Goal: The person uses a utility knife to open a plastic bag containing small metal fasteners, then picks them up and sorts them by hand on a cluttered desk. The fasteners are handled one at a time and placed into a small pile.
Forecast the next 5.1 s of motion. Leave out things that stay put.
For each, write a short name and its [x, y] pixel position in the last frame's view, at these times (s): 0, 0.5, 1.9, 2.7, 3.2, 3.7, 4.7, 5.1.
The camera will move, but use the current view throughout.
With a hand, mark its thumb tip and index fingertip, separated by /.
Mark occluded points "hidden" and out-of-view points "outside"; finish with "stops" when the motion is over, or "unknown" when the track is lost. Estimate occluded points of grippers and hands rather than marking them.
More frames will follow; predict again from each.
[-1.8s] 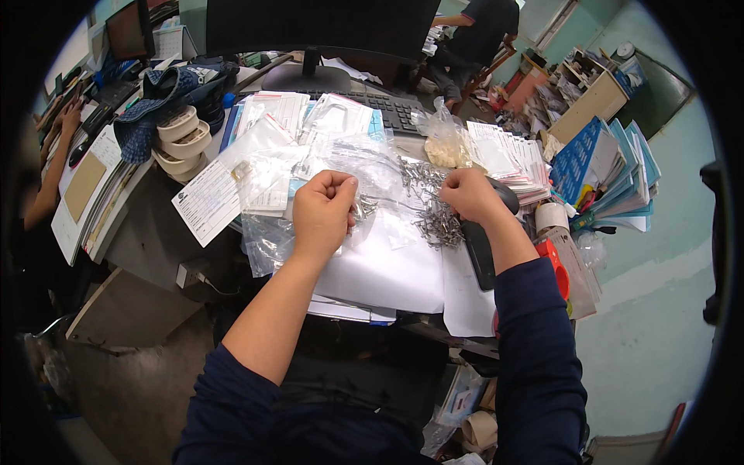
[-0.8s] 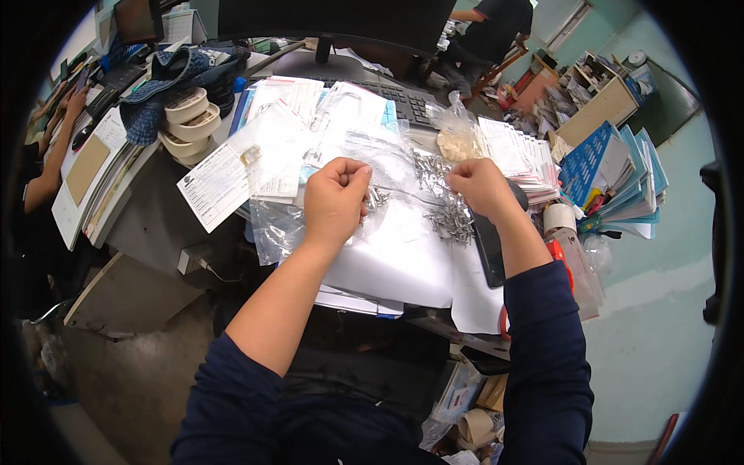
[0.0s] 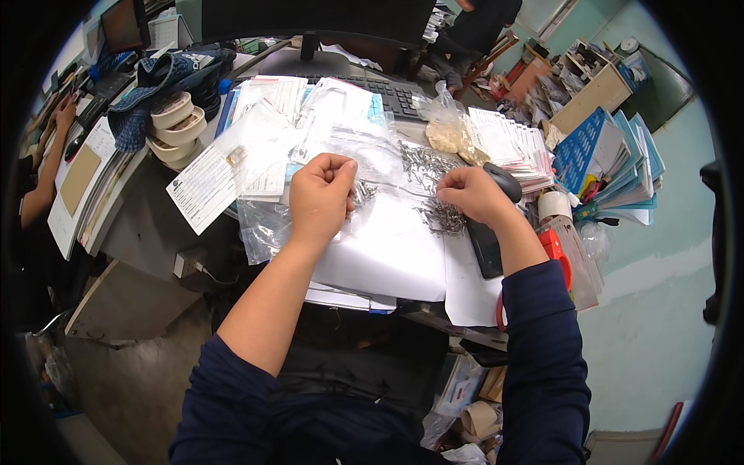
right hand: [441, 194]/[442, 196] [414, 150]/[413, 152] [426, 193]/[430, 192] [442, 191]/[440, 184] [441, 203]/[442, 204] [448, 193]/[454, 202] [448, 194]/[451, 202] [388, 159]/[388, 168]

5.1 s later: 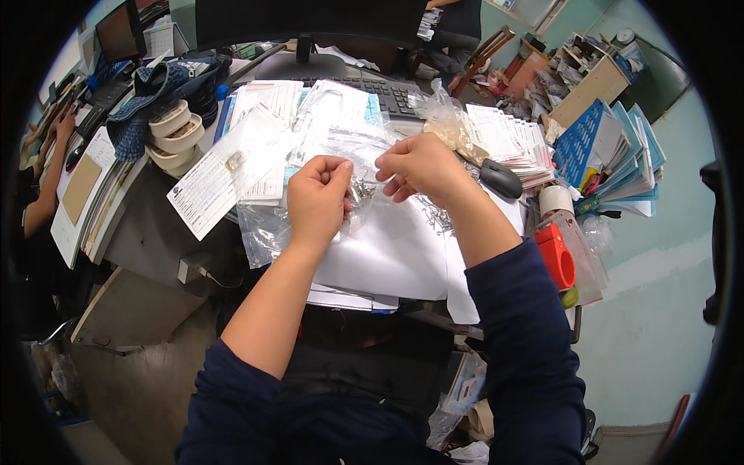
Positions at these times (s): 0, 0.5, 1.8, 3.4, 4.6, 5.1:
right hand: [388, 160]/[389, 168] [430, 205]/[434, 202] [423, 183]/[430, 186] [444, 195]/[446, 196] [437, 200]/[439, 197] [446, 182]/[450, 183]

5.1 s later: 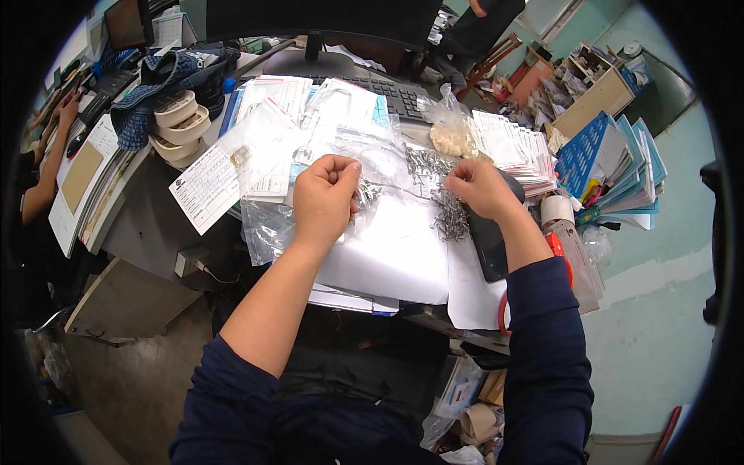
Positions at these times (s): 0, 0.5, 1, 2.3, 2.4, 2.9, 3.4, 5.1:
right hand: [448, 186]/[452, 186] [440, 195]/[441, 195] [444, 163]/[445, 172] [443, 208]/[445, 204] [445, 204]/[447, 200] [443, 199]/[444, 197] [449, 190]/[443, 185] [429, 174]/[430, 175]

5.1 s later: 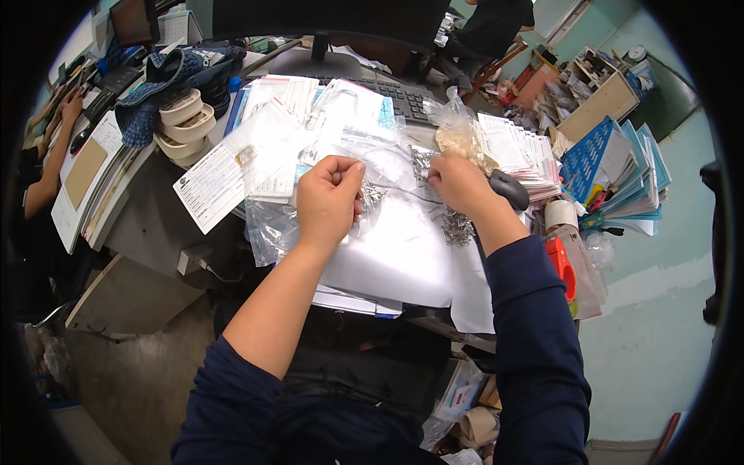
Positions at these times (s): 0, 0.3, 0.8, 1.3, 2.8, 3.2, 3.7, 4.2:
clear plastic zip bag with metal fasteners: [369, 176] [370, 174] [372, 175] [371, 176] [370, 175] [371, 174] [371, 175] [370, 129]
left hand: [361, 167]/[362, 173] [362, 166]/[363, 172] [366, 167]/[367, 172] [364, 166]/[364, 172] [361, 167]/[362, 173] [365, 166]/[367, 171] [363, 168]/[364, 174] [348, 105]/[346, 112]
right hand: [435, 177]/[436, 177] [443, 176]/[448, 181] [459, 175]/[463, 177] [425, 141]/[421, 145] [469, 197]/[469, 203] [451, 184]/[447, 184] [397, 183]/[409, 190] [419, 105]/[412, 117]

